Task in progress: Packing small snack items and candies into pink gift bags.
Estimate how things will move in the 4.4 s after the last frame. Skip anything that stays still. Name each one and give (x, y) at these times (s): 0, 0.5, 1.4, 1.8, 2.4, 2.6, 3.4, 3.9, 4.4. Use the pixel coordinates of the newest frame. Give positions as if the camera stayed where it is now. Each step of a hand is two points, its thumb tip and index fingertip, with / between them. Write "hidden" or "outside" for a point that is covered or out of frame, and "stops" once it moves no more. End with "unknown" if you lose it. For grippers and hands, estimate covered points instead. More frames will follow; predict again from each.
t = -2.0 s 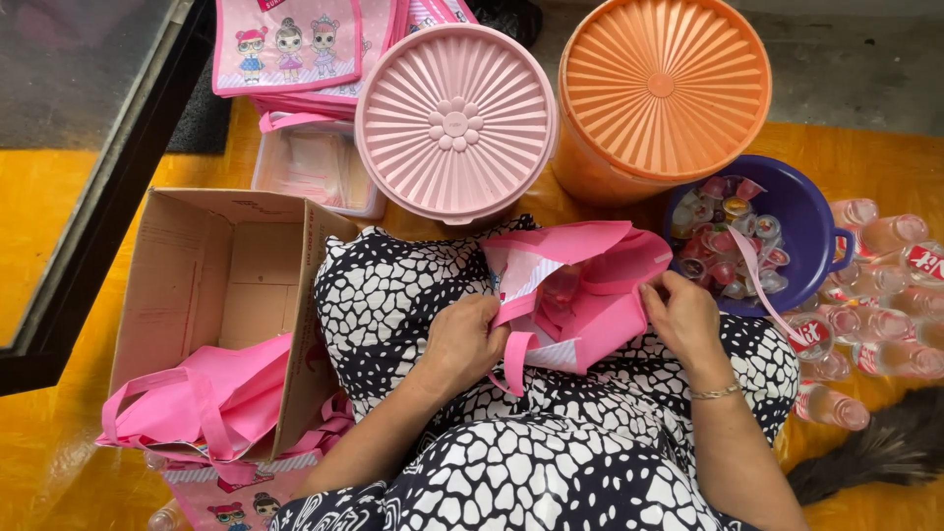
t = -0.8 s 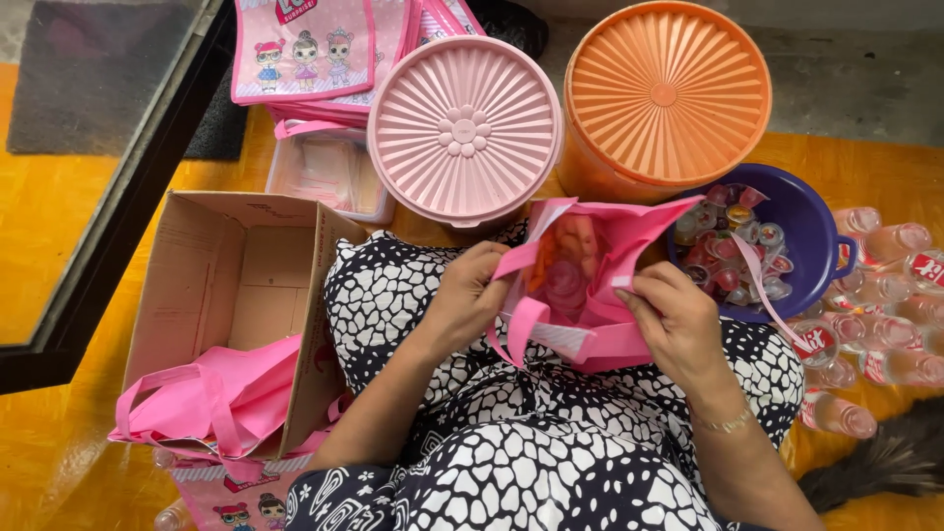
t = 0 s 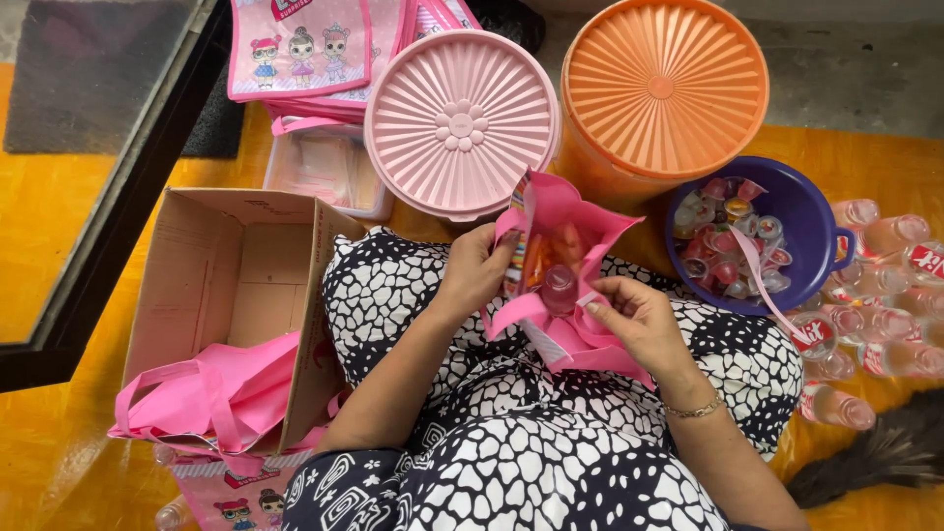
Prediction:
left hand: (521, 241)/(520, 263) (539, 276)/(538, 267) (556, 274)/(552, 269) (551, 276)/(549, 269) (553, 277)/(551, 268) (553, 275)/(552, 267) (556, 274)/(552, 269) (549, 287)/(549, 283) (562, 298)/(555, 285)
right hand: (589, 310)/(587, 299) (572, 299)/(565, 299) (569, 295)/(564, 292) (572, 294)/(568, 294) (568, 297)/(565, 295) (569, 297)/(566, 294) (564, 297)/(560, 296) (560, 304)/(554, 301) (532, 334)/(547, 312)

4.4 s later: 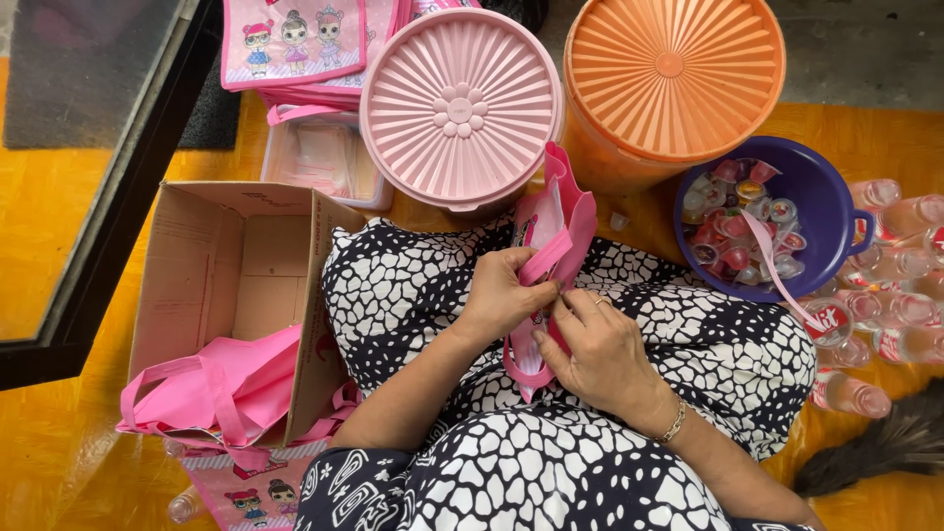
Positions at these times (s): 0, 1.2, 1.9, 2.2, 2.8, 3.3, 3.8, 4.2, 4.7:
pink gift bag filled with snacks: (549, 268) (606, 316) (537, 233) (437, 117) (452, 92) (470, 84) (443, 80) (453, 112) (463, 123)
left hand: (563, 289)/(555, 276) (573, 298)/(578, 289) (438, 200)/(423, 155) (218, 252)/(155, 156) (353, 133)/(352, 120) (364, 116)/(350, 99) (386, 130)/(338, 66) (324, 43)/(348, 50) (454, 73)/(449, 27)
right hand: (532, 327)/(547, 304) (633, 301)/(643, 300) (617, 184)/(598, 165) (519, 42)/(517, 40) (526, 75)/outside (562, 167)/(614, 109) (560, 98)/(580, 69) (524, 77)/(558, 35) (500, 104)/(494, 107)

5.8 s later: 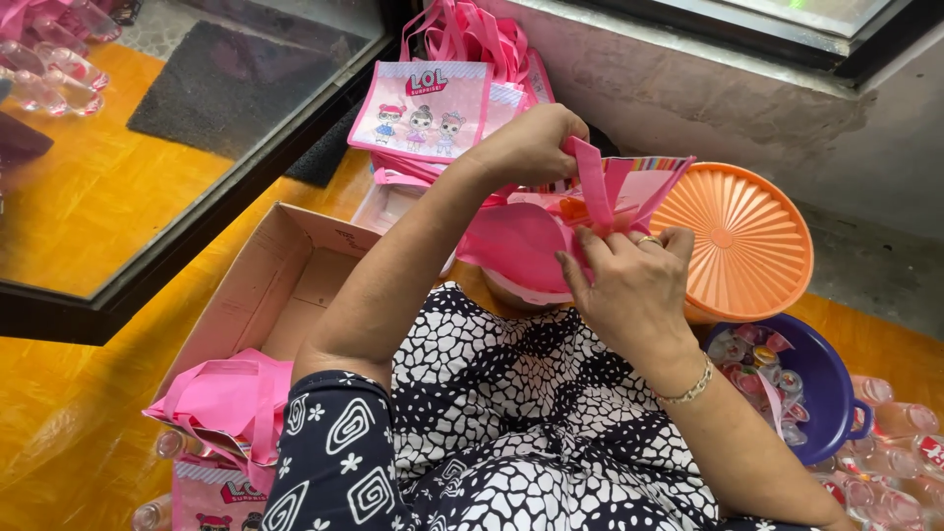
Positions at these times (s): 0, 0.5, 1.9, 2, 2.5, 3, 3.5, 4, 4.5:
left hand: (574, 176)/(577, 178) (577, 165)/(560, 159) (561, 172)/(564, 171) (563, 173)/(568, 174) (568, 180)/(564, 185) (579, 189)/(543, 191) (577, 183)/(546, 182) (561, 190)/(549, 181) (576, 189)/(565, 196)
right hand: (567, 246)/(584, 230) (630, 277)/(658, 221) (573, 178)/(580, 186) (578, 171)/(583, 183) (579, 173)/(597, 182) (590, 173)/(603, 181) (582, 184)/(601, 168) (578, 179)/(592, 173) (583, 186)/(596, 181)

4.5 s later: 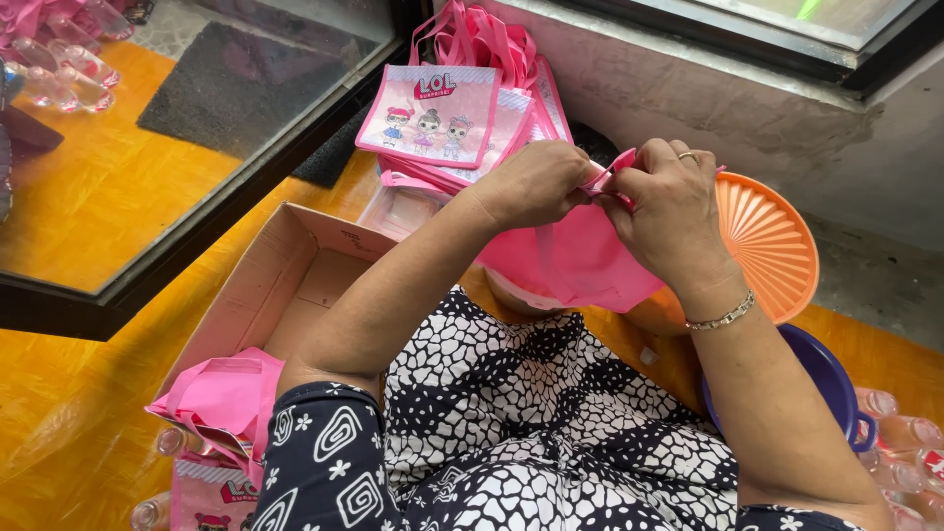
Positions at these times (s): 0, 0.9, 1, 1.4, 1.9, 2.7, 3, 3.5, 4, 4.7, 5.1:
pink gift bag filled with snacks: (569, 243) (570, 243) (571, 236) (579, 223) (576, 207) (595, 216) (588, 212) (583, 231) (582, 233) (585, 236) (591, 230)
left hand: (589, 196)/(578, 203) (499, 228)/(515, 181) (505, 200)/(514, 181) (523, 176)/(518, 174) (537, 187)/(520, 180) (571, 139)/(573, 138) (598, 102)/(579, 110) (553, 186)/(549, 171) (589, 152)/(574, 166) (603, 147)/(631, 146) (587, 169)/(596, 143)
right hand: (597, 193)/(610, 188) (614, 195)/(661, 137) (636, 240)/(673, 144) (681, 183)/(684, 170) (653, 179)/(654, 141) (675, 183)/(666, 158) (686, 167)/(659, 165) (686, 172)/(685, 189) (681, 173)/(675, 197) (651, 202)/(652, 200) (725, 171)/(707, 165)

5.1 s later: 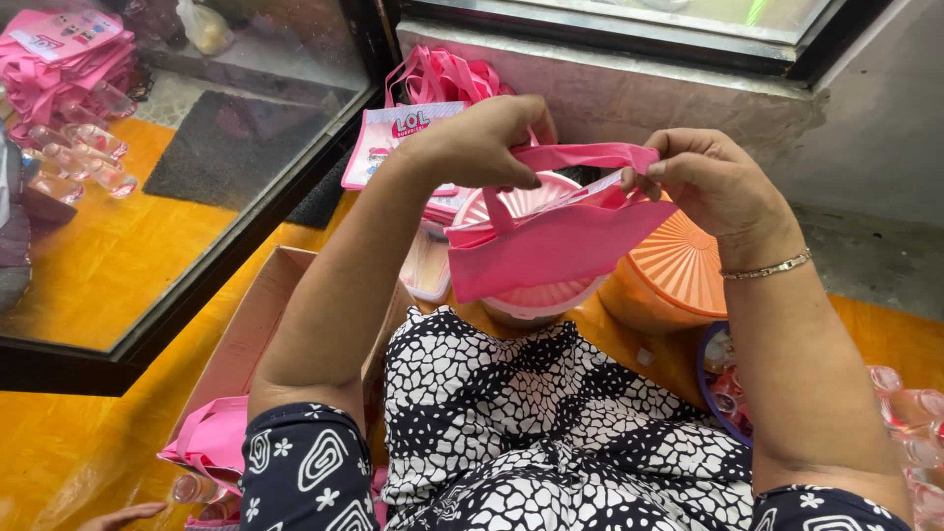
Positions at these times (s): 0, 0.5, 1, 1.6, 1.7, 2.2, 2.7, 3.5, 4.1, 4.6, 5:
pink gift bag filled with snacks: (549, 236) (549, 238) (554, 237) (546, 244) (544, 239) (544, 239) (546, 242) (545, 233) (535, 243) (527, 203) (534, 217)
dark feather duster: hidden hidden hidden hidden hidden hidden hidden hidden outside (898, 512) (842, 416)
left hand: (536, 181)/(541, 158) (524, 172)/(524, 179) (581, 169)/(566, 180) (547, 162)/(525, 183) (562, 161)/(548, 181) (557, 171)/(530, 191) (542, 167)/(515, 185) (493, 230)/(507, 166) (469, 273)/(470, 247) (451, 216)/(466, 229) (484, 225)/(495, 226)
right hand: (660, 169)/(642, 165) (643, 164)/(634, 173) (606, 180)/(593, 185) (636, 183)/(633, 205) (640, 192)/(615, 188) (626, 181)/(618, 210) (636, 185)/(629, 199) (619, 118)/(616, 128) (876, 368)/(882, 365) unknown

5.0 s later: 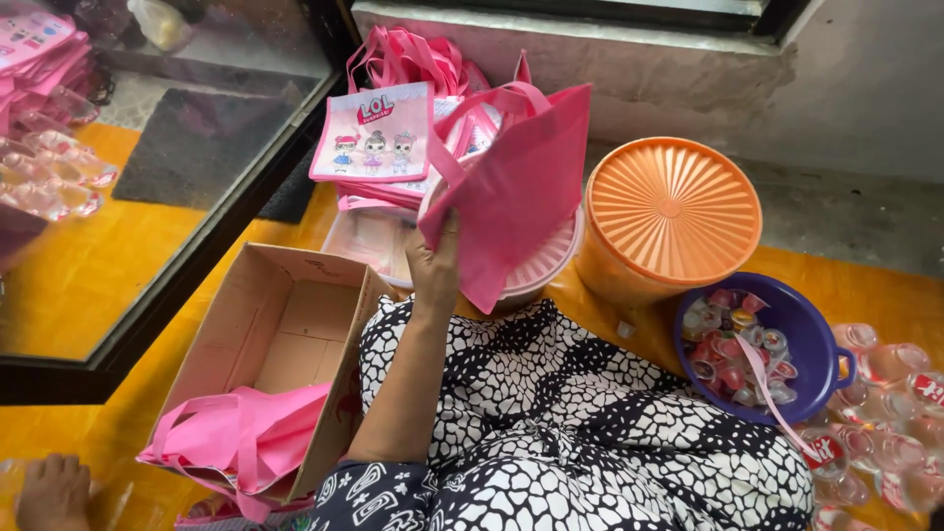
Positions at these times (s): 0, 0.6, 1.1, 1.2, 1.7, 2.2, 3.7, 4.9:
pink gift bag filled with snacks: (512, 189) (497, 183) (488, 188) (500, 180) (477, 180) (491, 167) (513, 196) (526, 201)
dark feather duster: (827, 371) (743, 237) (560, 209) (584, 202) (547, 201) (498, 202) (620, 248) (623, 256)
left hand: (460, 201)/(472, 201) (419, 211)/(447, 201) (438, 213)/(467, 197) (442, 213)/(470, 196) (423, 204)/(448, 186) (413, 203)/(433, 193) (494, 163)/(486, 154) (500, 167)/(514, 168)

